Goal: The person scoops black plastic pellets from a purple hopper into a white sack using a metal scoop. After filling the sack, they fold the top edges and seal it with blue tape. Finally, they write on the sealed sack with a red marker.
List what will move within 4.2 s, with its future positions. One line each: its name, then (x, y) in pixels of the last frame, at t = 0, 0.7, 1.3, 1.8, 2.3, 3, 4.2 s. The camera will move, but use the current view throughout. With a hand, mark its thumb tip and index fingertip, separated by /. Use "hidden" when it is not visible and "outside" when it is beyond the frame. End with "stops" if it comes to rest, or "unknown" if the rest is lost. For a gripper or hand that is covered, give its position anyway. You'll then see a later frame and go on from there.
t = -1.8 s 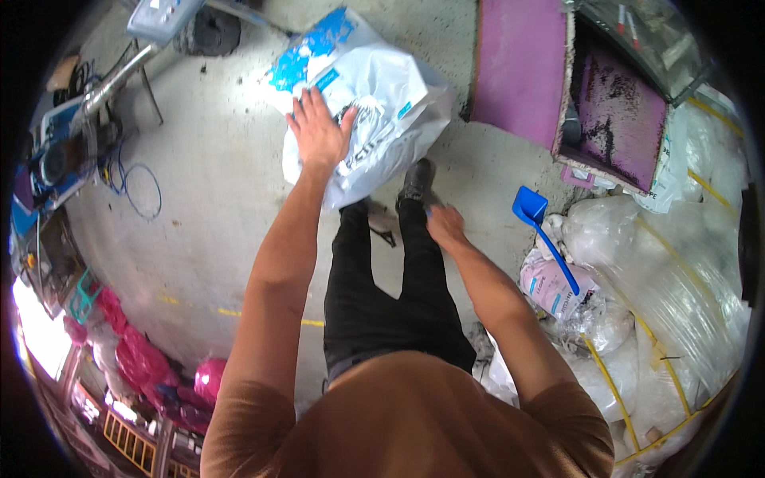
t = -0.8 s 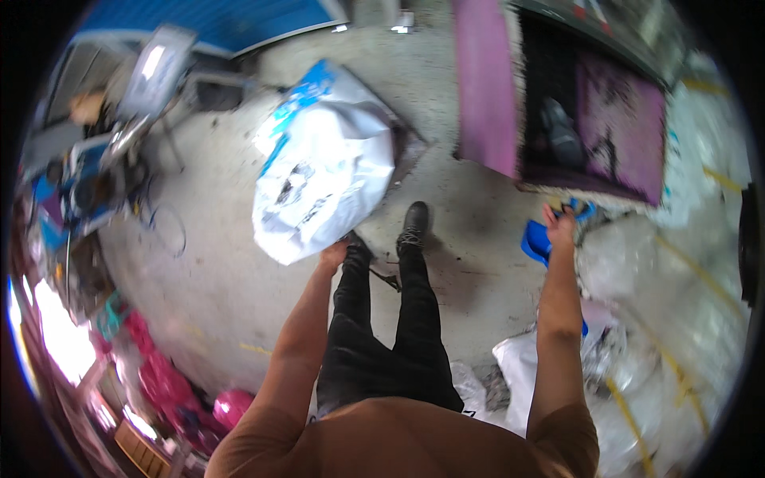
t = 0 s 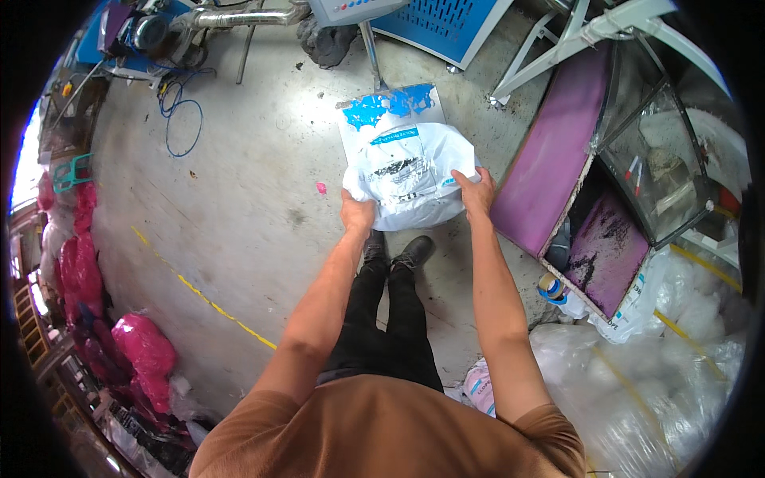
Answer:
white plastic sack: (410, 174) (402, 169) (405, 170) (386, 172) (400, 170) (400, 169) (404, 179)
blue tape dispenser with tape roll: (552, 288) (552, 288) (552, 288) (528, 286) (495, 261) (435, 174) (343, 182)
left hand: (363, 203)/(344, 194) (430, 175)/(360, 193) (413, 170)/(347, 185) (404, 171)/(349, 182) (429, 172)/(375, 180) (438, 170)/(387, 180) (435, 168)/(385, 174)
right hand: (449, 171)/(472, 165) (420, 173)/(422, 174) (494, 271)/(491, 267) (525, 286)/(520, 283) (499, 263)/(491, 262) (450, 168)/(431, 176) (347, 172)/(334, 165)

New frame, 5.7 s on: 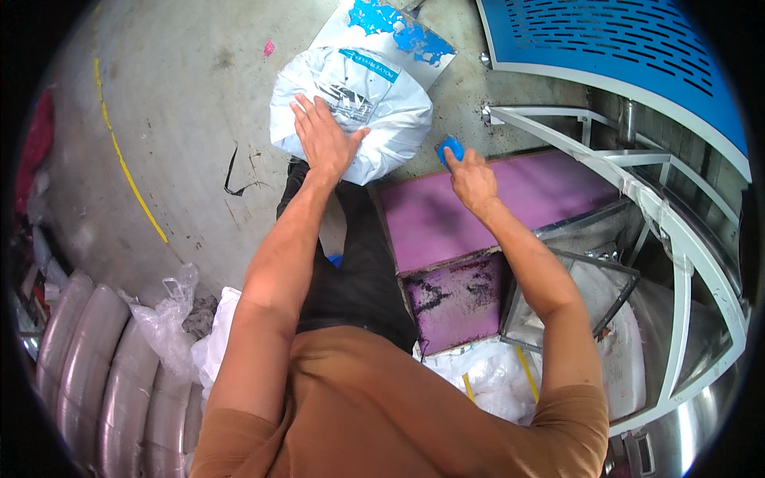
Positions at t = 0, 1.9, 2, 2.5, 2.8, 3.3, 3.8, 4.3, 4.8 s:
blue tape dispenser with tape roll: (451, 152) (399, 159) (399, 159) (456, 190) (463, 188) (445, 231) (356, 216) (378, 183) (429, 205)
left hand: (364, 131)/(315, 98) (295, 72)/(267, 63) (300, 69)/(267, 58) (331, 78)/(296, 52) (333, 78)/(299, 53) (342, 107)/(305, 80) (330, 192)/(335, 195) (275, 104)/(276, 107) (314, 94)/(276, 79)
right hand: (462, 175)/(457, 156) (423, 195)/(398, 156) (422, 193)/(398, 154) (465, 213)/(457, 185) (445, 184)/(438, 171) (457, 235)/(453, 226) (376, 253)/(363, 206) (402, 215)/(376, 175) (445, 237)/(429, 203)

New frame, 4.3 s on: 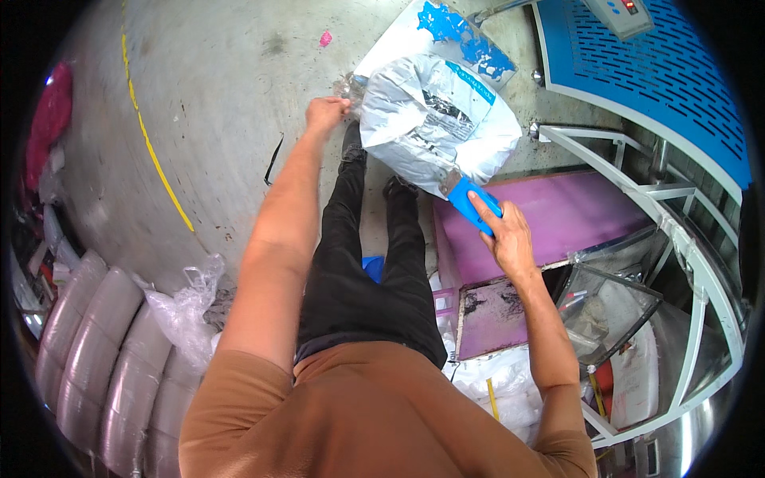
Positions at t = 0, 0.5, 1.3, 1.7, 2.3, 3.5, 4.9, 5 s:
white plastic sack: (438, 123) (442, 128) (421, 117) (425, 118) (425, 118) (425, 118) (441, 116) (444, 107)
blue tape dispenser with tape roll: (472, 202) (505, 224) (504, 223) (497, 248) (461, 252) (381, 210) (506, 32) (530, 54)
left hand: (347, 102)/(346, 106) (405, 100)/(365, 78) (394, 99)/(347, 82) (516, 209)/(492, 218) (524, 117)/(517, 108) (369, 215)/(363, 209) (427, 162)/(440, 116) (429, 149)/(444, 103)
right hand: (489, 233)/(475, 195) (514, 253)/(508, 223) (511, 227)/(513, 218) (502, 260)/(505, 241) (458, 262)/(481, 249) (377, 222)/(390, 217) (515, 36)/(518, 34) (537, 63)/(541, 59)

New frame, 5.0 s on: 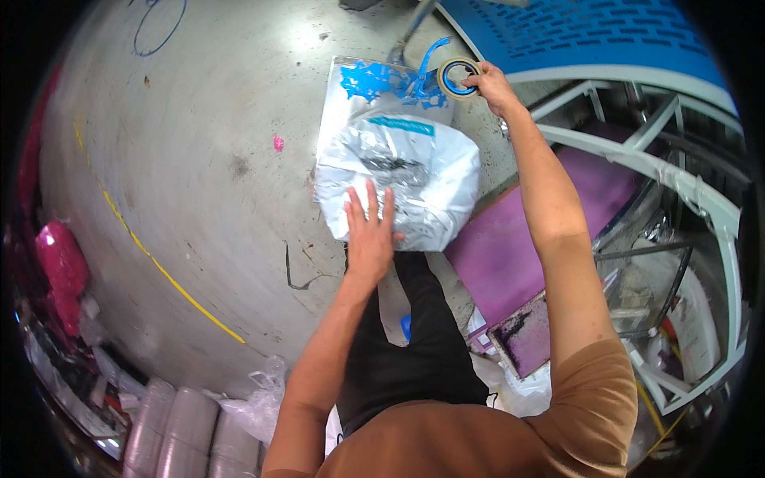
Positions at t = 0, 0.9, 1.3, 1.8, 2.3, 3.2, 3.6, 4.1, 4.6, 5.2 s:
white plastic sack: (398, 180) (398, 157) (400, 165) (400, 165) (388, 161) (399, 165) (403, 175) (414, 176) (406, 176) (391, 171)
blue tape dispenser with tape roll: (452, 75) (457, 241) (354, 261) (344, 262) (322, 244) (508, 191) (464, 253) (460, 263) (508, 346) (456, 343)
left hand: (399, 235)/(389, 190) (391, 211)/(375, 161) (369, 232)/(344, 197) (342, 265)/(333, 251) (395, 251)/(380, 217) (392, 256)/(377, 221) (473, 188)/(461, 124) (462, 197)/(459, 128) (457, 171)/(445, 138) (440, 152)/(426, 133)
right hand: (463, 81)/(465, 73) (454, 255)/(474, 241) (334, 274)/(351, 269) (344, 273)/(343, 252) (310, 230)/(310, 228) (514, 202)/(540, 183) (466, 264)/(479, 240) (468, 239)/(457, 237) (509, 356)/(513, 344) (455, 332)/(450, 328)

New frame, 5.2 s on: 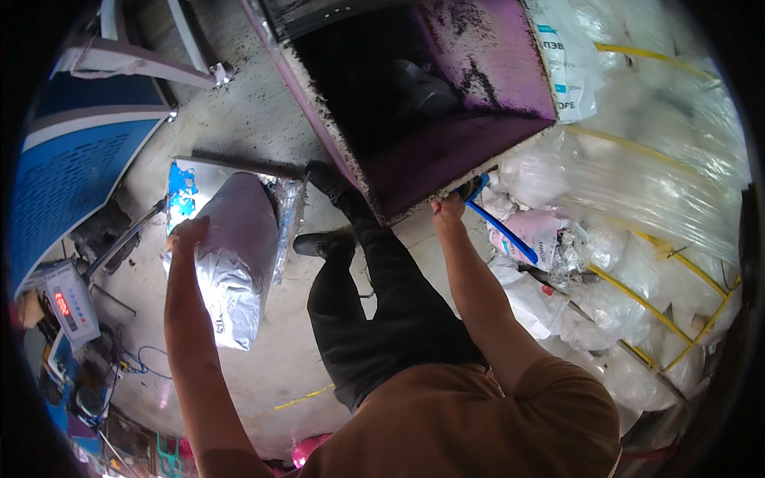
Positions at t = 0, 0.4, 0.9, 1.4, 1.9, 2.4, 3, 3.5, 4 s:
white plastic sack: (233, 257) (213, 276) (228, 270) (230, 275) (238, 266) (214, 253) (225, 238) (233, 228) (233, 228)
left hand: (210, 219)/(200, 226) (229, 253)/(194, 238) (181, 278)/(174, 278) (221, 324)/(215, 337) (220, 319)/(224, 320) (167, 317)/(160, 319) (194, 316)/(197, 304) (293, 341)/(296, 345) (213, 398)/(187, 371)
right hand: (453, 186)/(448, 187) (463, 197)/(444, 201) (172, 241)/(173, 209) (240, 319)/(212, 305) (204, 211)/(218, 197) (273, 188)/(277, 203) (286, 160)/(285, 183) (280, 236)/(263, 215) (165, 403)/(175, 387)

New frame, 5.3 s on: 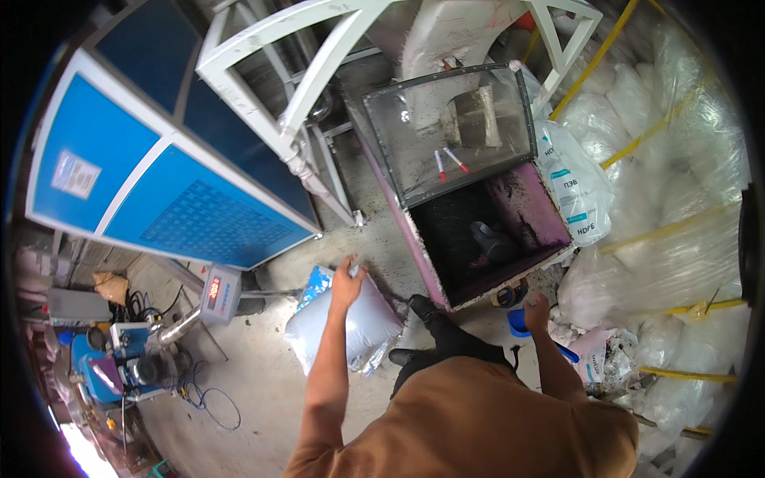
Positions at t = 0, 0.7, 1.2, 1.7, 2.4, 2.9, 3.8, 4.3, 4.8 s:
red marker with white barrel: (455, 159) (455, 159) (455, 159) (397, 143) (352, 397) (343, 441) (310, 316) (317, 324) (308, 320)
red marker cap: (464, 168) (464, 168) (464, 168) (409, 139) (359, 390) (342, 449) (289, 424) hidden hidden
left hand: (357, 270)/(347, 258) (413, 152)/(414, 141) (440, 158)/(442, 157) (383, 156)/(384, 152) (354, 396)/(350, 390) (345, 451)/(335, 441) (290, 423)/(300, 424) (325, 423)/(334, 426) (326, 425)/(335, 427)
right hand: (523, 304)/(528, 297) (508, 427)/(504, 428) (500, 423)/(496, 426) (504, 398)/(500, 402) (438, 368)/(438, 360) (345, 435)/(346, 429) (308, 316)/(308, 310) (314, 325)/(315, 325) (307, 321)/(308, 320)

